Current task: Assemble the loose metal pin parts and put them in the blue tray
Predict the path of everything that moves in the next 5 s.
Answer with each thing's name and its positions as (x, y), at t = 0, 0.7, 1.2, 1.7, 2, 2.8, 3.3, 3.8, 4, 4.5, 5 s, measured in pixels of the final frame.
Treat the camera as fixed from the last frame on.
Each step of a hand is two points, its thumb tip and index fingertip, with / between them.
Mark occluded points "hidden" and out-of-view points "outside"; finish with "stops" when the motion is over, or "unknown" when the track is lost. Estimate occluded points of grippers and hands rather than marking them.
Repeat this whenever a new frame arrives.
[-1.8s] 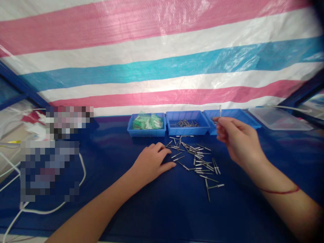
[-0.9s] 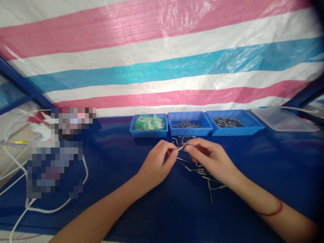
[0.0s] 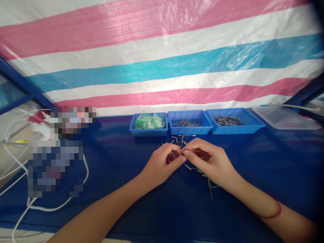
metal pin: (182, 154) (198, 125) hidden hidden hidden hidden hidden hidden hidden hidden hidden
metal pin: (187, 166) (187, 166) (185, 168) (183, 153) (182, 153) (187, 147) hidden hidden hidden hidden hidden
metal pin: hidden hidden hidden hidden hidden hidden hidden hidden hidden (182, 157) (182, 151)
left hand: (186, 159)/(182, 157) (183, 159)/(183, 150) (185, 167)/(184, 166) (182, 155)/(182, 154) (180, 151)/(179, 149) (181, 153)/(181, 151) (192, 176)/(196, 167) (184, 168)/(187, 166) (180, 165)/(188, 164) (178, 160)/(184, 162) (181, 153)/(180, 153)
right hand: (185, 152)/(185, 155) (203, 133)/(199, 137) (207, 128)/(202, 133) (184, 155)/(185, 162) (182, 157)/(180, 161) (189, 151)/(189, 152) (237, 114)/(236, 111) (202, 136)/(200, 133) (190, 151)/(186, 148) (184, 162)/(182, 164) (183, 154)/(179, 153)

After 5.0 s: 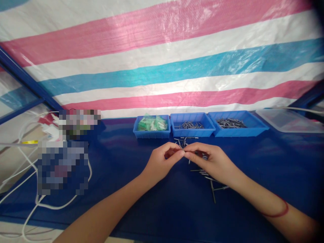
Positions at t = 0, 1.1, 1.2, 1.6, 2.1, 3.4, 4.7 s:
metal pin: (184, 152) (188, 150) (197, 138) hidden hidden hidden hidden
metal pin: hidden hidden hidden (172, 146) (183, 149) (191, 146) hidden
left hand: (184, 154)/(182, 154) (184, 155)/(185, 155) (182, 155)/(184, 152) (170, 150)/(170, 149) (177, 149)/(179, 151) (184, 155)/(186, 156) (184, 153)/(183, 153)
right hand: (185, 155)/(181, 154) (195, 148)/(195, 153) (207, 138)/(205, 141) (237, 118)/(237, 115) (188, 152)/(184, 152) (199, 143)/(197, 145) (185, 158)/(182, 159)

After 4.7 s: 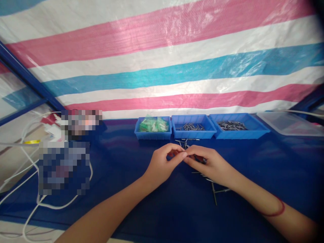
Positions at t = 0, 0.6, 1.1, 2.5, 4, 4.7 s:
pile of loose metal pins: (206, 167) (206, 167) (206, 167) (206, 167) (206, 167) (196, 160)
left hand: (185, 154)/(185, 154) (186, 157)/(187, 156) (190, 171)/(194, 161) (182, 155)/(180, 149) (178, 159)/(180, 152) (187, 158)/(188, 146)
right hand: (186, 159)/(183, 161) (193, 151)/(195, 155) (238, 121)/(240, 115) (187, 157)/(183, 156) (236, 118)/(232, 118) (193, 163)/(194, 144)

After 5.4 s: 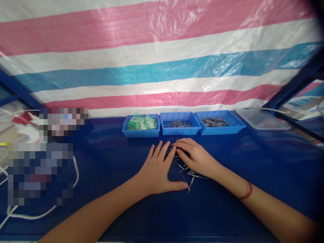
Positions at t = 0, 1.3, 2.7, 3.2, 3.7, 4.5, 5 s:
metal pin: hidden (176, 146) (167, 146) (167, 147) (193, 119) hidden hidden
left hand: (187, 188)/(176, 149) (171, 148)/(172, 148) (168, 150)/(166, 151) (170, 151)/(169, 152) (165, 157)/(164, 148) (167, 148)/(166, 149) (169, 148)/(170, 148)
right hand: (178, 150)/(171, 145) (182, 149)/(180, 148) (170, 146)/(168, 149) (173, 148)/(170, 149) (199, 123)/(198, 126) (171, 149)/(169, 146) (171, 147)/(169, 148)

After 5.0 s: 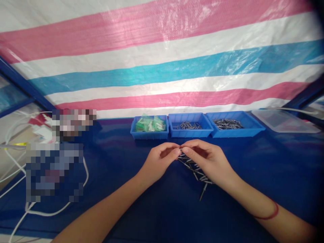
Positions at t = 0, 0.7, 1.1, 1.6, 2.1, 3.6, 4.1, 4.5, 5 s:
metal pin: hidden hidden hidden (170, 157) (171, 156) (213, 116) hidden hidden hidden
metal pin: hidden hidden hidden hidden hidden (177, 149) (177, 149) (178, 148) (184, 150)
left hand: (181, 151)/(181, 151) (176, 148)/(176, 148) (178, 152)/(179, 152) (166, 155)/(168, 154) (169, 157)/(168, 157) (175, 156)/(176, 145) (173, 153)/(173, 155) (175, 144)/(175, 145) (184, 155)/(185, 156)
right hand: (183, 151)/(180, 151) (179, 154)/(177, 155) (185, 150)/(188, 152) (226, 117)/(230, 115) (192, 143)/(189, 143) (220, 123)/(217, 125) (217, 126)/(215, 129) (182, 155)/(178, 155) (187, 148)/(188, 151)

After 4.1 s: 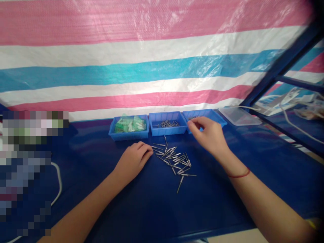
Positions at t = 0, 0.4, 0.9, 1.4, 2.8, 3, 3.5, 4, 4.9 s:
left hand: (152, 153)/(153, 155) (152, 144)/(154, 145) (161, 154)/(163, 154) (157, 152)/(156, 148) (158, 156)/(158, 158) (155, 152)/(157, 152) (156, 150)/(158, 149) (159, 153)/(160, 153) (157, 156)/(158, 158)
right hand: (190, 124)/(188, 127) (159, 154)/(156, 154) (163, 147)/(164, 150) (163, 150)/(160, 152) (166, 154)/(166, 158) (165, 155)/(164, 160) (162, 153)/(160, 156) (165, 148)/(165, 150) (171, 144)/(169, 144)

